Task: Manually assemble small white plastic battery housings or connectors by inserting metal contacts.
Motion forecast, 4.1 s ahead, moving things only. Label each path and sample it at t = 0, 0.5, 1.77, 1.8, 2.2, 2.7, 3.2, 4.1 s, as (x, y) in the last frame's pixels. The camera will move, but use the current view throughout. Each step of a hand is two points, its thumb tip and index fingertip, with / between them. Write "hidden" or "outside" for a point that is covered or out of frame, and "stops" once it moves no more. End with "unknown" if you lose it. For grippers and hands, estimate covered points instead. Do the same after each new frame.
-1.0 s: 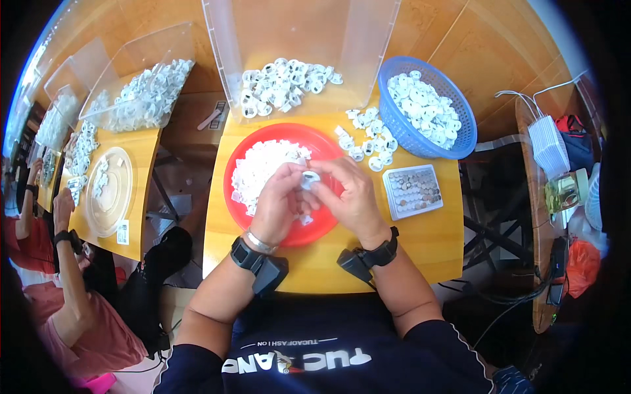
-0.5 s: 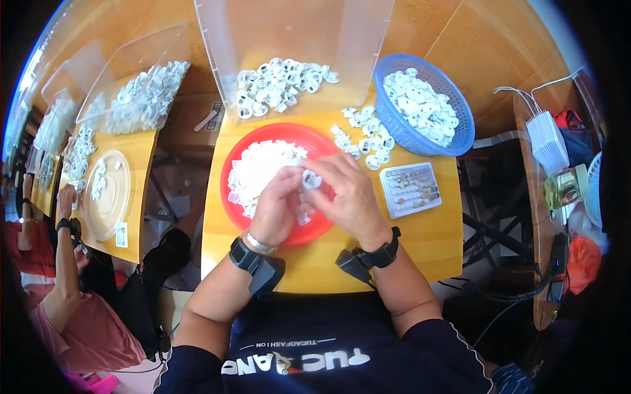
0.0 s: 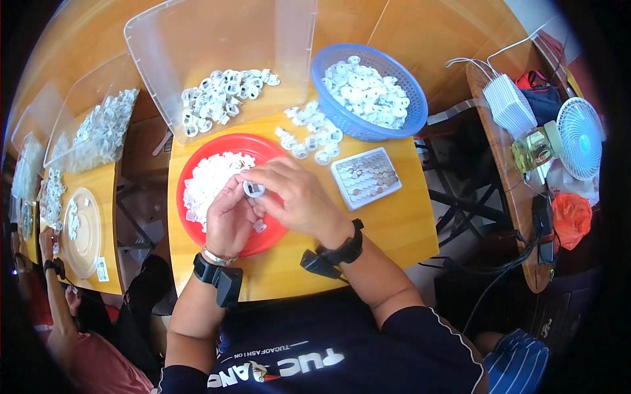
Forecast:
round white plastic battery housing: (253, 187) (243, 183) (264, 197) (264, 197) (269, 202) (246, 189) (250, 190) (260, 195)
left hand: (239, 182)/(253, 177) (228, 181)/(240, 177) (253, 192)/(262, 190) (254, 193)/(263, 190) (261, 195)/(266, 195) (231, 182)/(242, 181) (235, 186)/(245, 183) (246, 189)/(257, 190)
right hand: (265, 196)/(248, 176) (360, 181)/(357, 174) (276, 196)/(281, 196) (276, 196)/(281, 196) (276, 200)/(283, 198) (355, 171)/(355, 167) (354, 174)/(354, 172) (274, 195)/(271, 188)

